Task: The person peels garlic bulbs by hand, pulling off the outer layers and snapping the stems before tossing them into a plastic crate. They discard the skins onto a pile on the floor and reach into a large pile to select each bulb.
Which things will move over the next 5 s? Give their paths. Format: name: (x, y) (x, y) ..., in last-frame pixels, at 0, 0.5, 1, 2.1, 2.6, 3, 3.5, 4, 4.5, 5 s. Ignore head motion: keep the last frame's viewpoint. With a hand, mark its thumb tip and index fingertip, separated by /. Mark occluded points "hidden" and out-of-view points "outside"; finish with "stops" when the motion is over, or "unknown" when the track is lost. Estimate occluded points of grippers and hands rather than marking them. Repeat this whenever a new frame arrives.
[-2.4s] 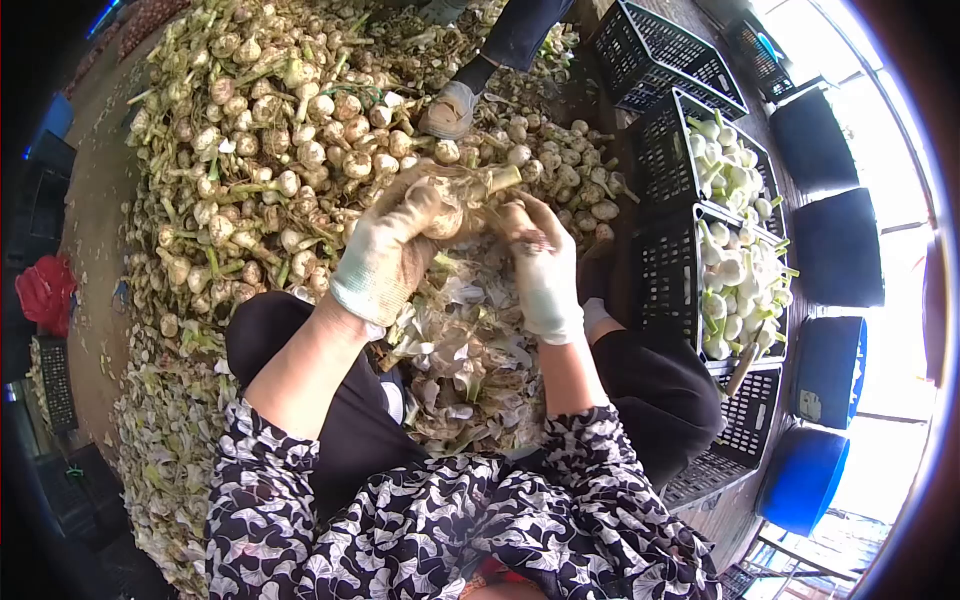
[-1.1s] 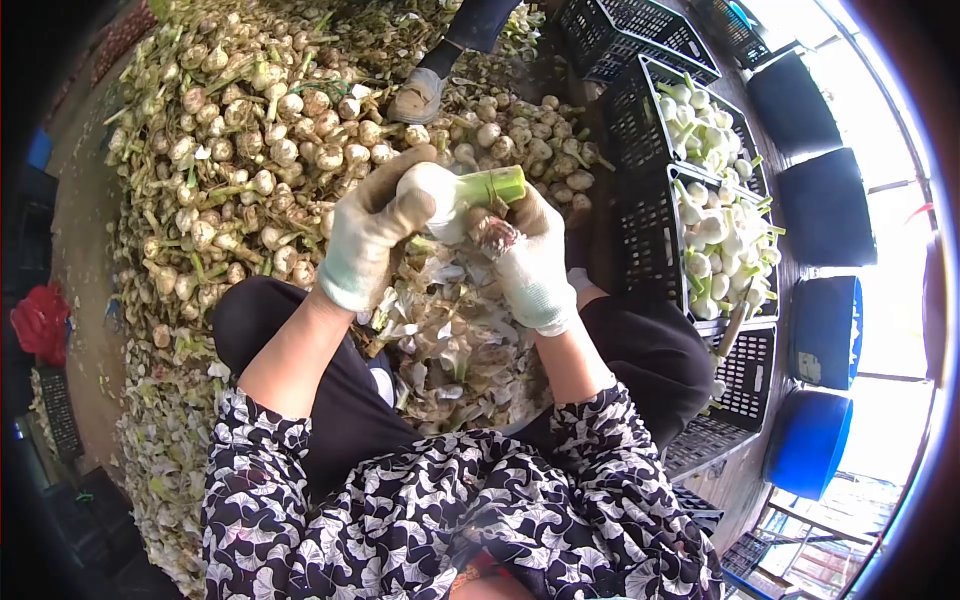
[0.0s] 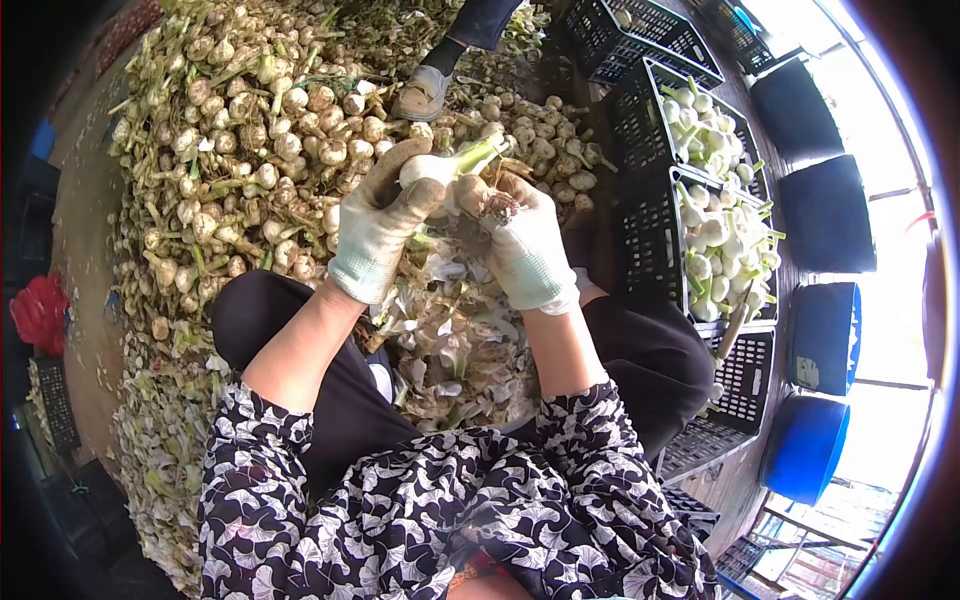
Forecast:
garlic bulb with green stem: (430, 174) (434, 188) (424, 182) (444, 228) (412, 239) (373, 217) (401, 215) (426, 219) (416, 229) (442, 239)
left hand: (436, 180)/(431, 146) (395, 158)/(442, 166) (435, 189)/(399, 147) (472, 255)/(477, 197) (375, 149)/(379, 204) (314, 130)/(327, 192) (386, 161)/(410, 178) (410, 165)/(432, 178) (377, 137)/(400, 184) (411, 173)/(438, 190)
right hand: (470, 179)/(461, 176) (486, 199)/(462, 200) (447, 201)/(441, 193) (558, 197)/(556, 209) (463, 300)/(461, 275) (517, 240)/(515, 231) (416, 228)/(436, 223) (461, 209)/(460, 212) (440, 232)/(441, 239) (440, 268)/(479, 203)

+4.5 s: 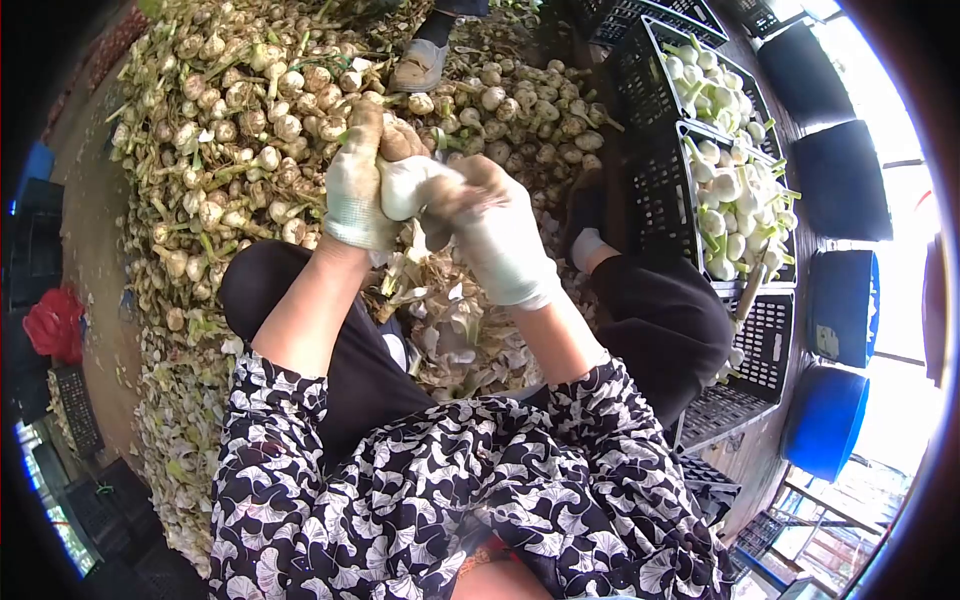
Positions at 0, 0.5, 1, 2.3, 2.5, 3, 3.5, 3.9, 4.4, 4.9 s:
garlic bulb with green stem: (408, 186) (438, 196) hidden hidden hidden hidden hidden hidden hidden hidden
garlic bulb with green stem: hidden hidden hidden (434, 160) (434, 161) (432, 163) (438, 161) (444, 160) (428, 166) (444, 178)
left hand: (362, 100)/(389, 143) (400, 133)/(432, 150) (361, 120)/(391, 121) (461, 203)/(434, 101) (461, 204)/(426, 99) (458, 210)/(426, 99) (418, 148)/(444, 142) (449, 158)/(435, 133) (440, 204)/(451, 140) (456, 214)/(453, 142)
right hand: (432, 186)/(435, 195) (434, 223)/(472, 157) (524, 179)/(529, 186) (478, 126)/(459, 141) (458, 128)/(447, 138) (467, 160)/(462, 150) (460, 178)/(464, 153) (474, 183)/(475, 162) (527, 167)/(522, 150) (478, 153)/(482, 155)

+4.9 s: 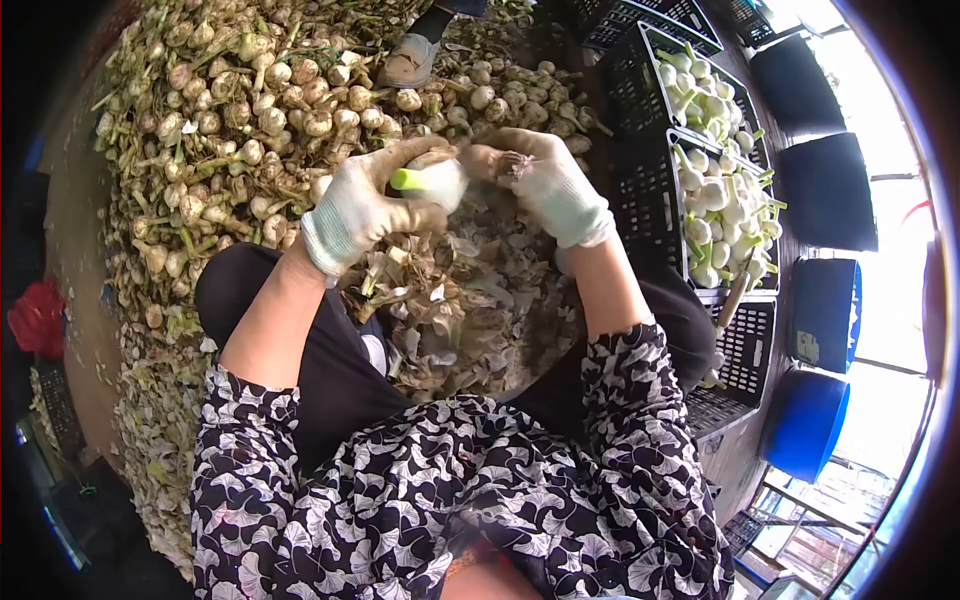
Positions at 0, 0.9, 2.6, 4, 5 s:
left hand: (445, 219)/(444, 143) (440, 197)/(441, 132) (365, 119)/(399, 110) (459, 189)/(440, 113) (436, 140)/(451, 134)
right hand: (470, 157)/(472, 157) (459, 195)/(466, 179) (531, 184)/(535, 190) (494, 128)/(479, 128) (469, 169)/(478, 152)

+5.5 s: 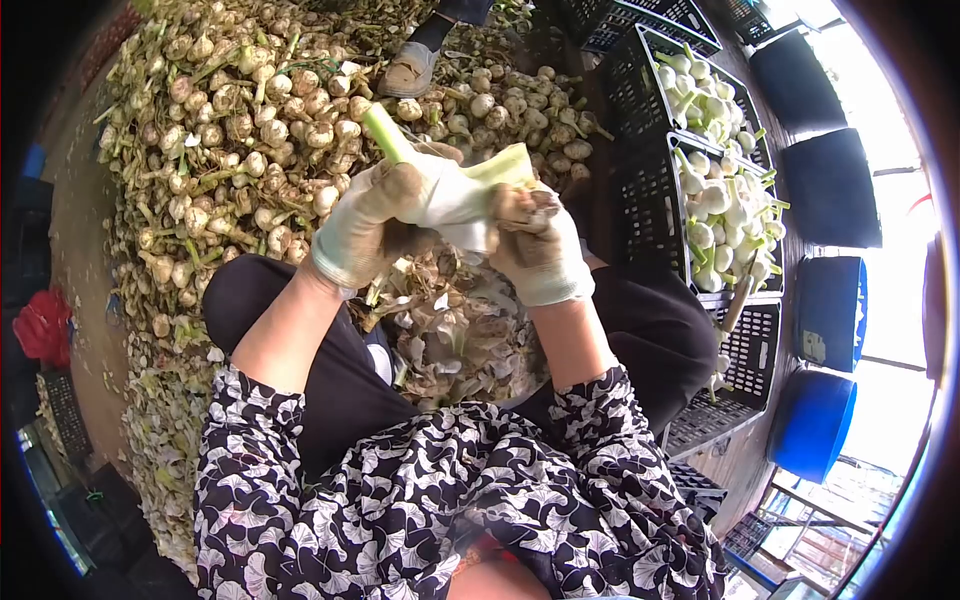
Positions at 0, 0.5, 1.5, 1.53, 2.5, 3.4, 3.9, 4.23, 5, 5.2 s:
garlic bulb with green stem: (432, 186) (411, 185) (434, 175) (431, 173) (732, 236) hidden hidden hidden hidden hidden
garlic bulb with green stem: hidden hidden hidden hidden hidden (451, 157) (429, 155) (431, 156) (429, 157) (436, 164)
left hand: (420, 180)/(449, 161) (406, 201)/(437, 142) (444, 205)/(446, 134) (435, 196)/(443, 129) (354, 124)/(402, 121) (402, 156)/(424, 162) (448, 182)/(420, 118) (449, 190)/(427, 126) (426, 147)/(425, 131) (430, 157)/(431, 140)
right hand: (490, 205)/(487, 184) (516, 229)/(503, 208) (472, 187)/(475, 176) (465, 192)/(470, 180) (695, 191)/(678, 157) (457, 168)/(467, 155) (455, 137)/(459, 146) (460, 148)/(454, 142) (456, 176)/(459, 155) (454, 188)/(463, 169)

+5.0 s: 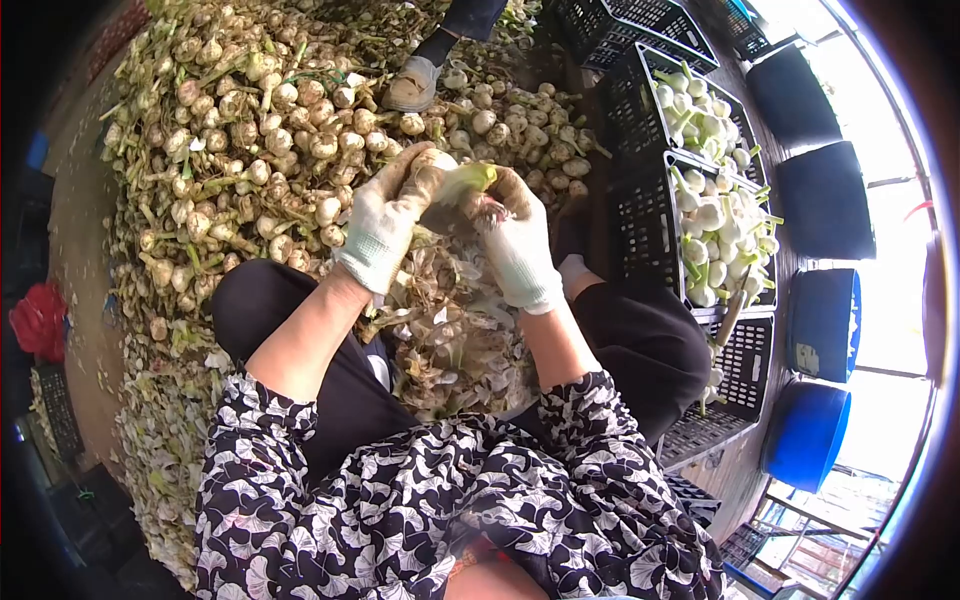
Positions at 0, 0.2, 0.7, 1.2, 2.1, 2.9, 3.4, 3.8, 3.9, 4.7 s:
garlic bulb with green stem: (437, 174) (443, 182) (437, 191) (440, 203) (418, 221) (428, 230) (395, 206) (630, 179) (747, 232) hidden
left hand: (434, 165)/(433, 149) (438, 175)/(438, 158) (443, 199)/(445, 162) (447, 224)/(450, 164) (398, 178)/(433, 144) (427, 216)/(441, 172) (378, 167)/(416, 127) (373, 140)/(428, 141) (369, 140)/(420, 139) (412, 170)/(432, 161)
right hand: (462, 194)/(464, 173) (460, 205)/(469, 187) (481, 201)/(477, 185) (495, 202)/(496, 182) (478, 201)/(484, 194) (465, 217)/(455, 220) (478, 265)/(468, 253) (630, 219)/(621, 173) (708, 228)/(688, 174) (528, 178)/(534, 177)

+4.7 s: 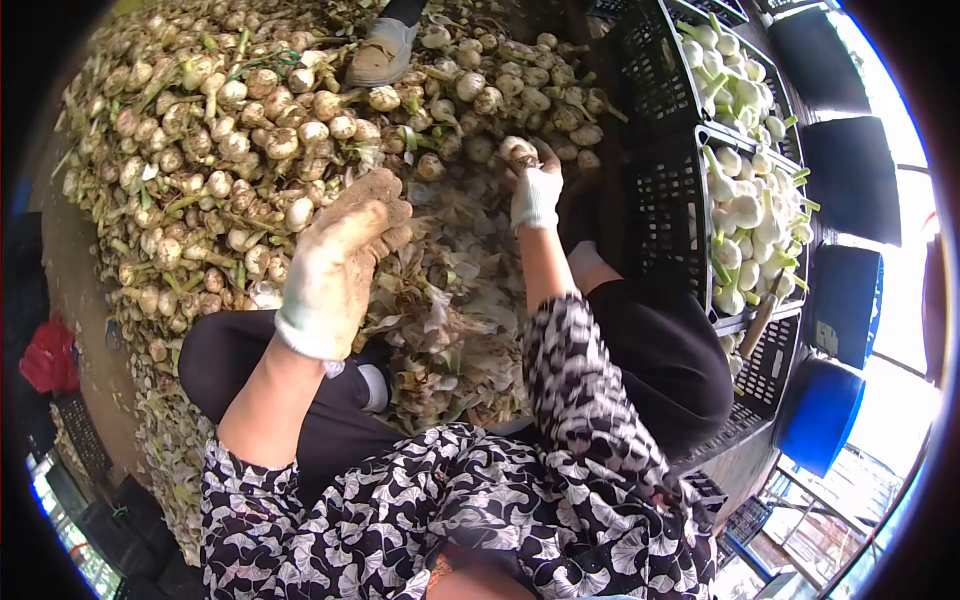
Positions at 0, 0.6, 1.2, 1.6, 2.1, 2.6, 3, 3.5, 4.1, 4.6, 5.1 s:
garlic bulb with green stem: (518, 151) (334, 217) (357, 241) (371, 232) (371, 227) (375, 268) (398, 265) (398, 277) (381, 262) (375, 250) (341, 293)
left hand: (352, 202)/(384, 176) (334, 239)/(343, 183) (384, 287)/(361, 198) (383, 265)/(362, 192) (379, 233)/(375, 176) (382, 309)/(377, 208) (411, 313)/(400, 208) (406, 326)/(406, 220) (415, 287)/(387, 191) (393, 282)/(374, 179) (279, 234)/(335, 168)
right hand: (527, 154)/(536, 149) (485, 187)/(479, 161) (396, 237)/(395, 217) (411, 240)/(409, 217) (418, 237)/(421, 208) (470, 231)/(474, 216) (447, 263)/(456, 236) (434, 268)/(444, 244) (419, 268)/(418, 235) (404, 261)/(420, 221) (421, 290)/(440, 258)

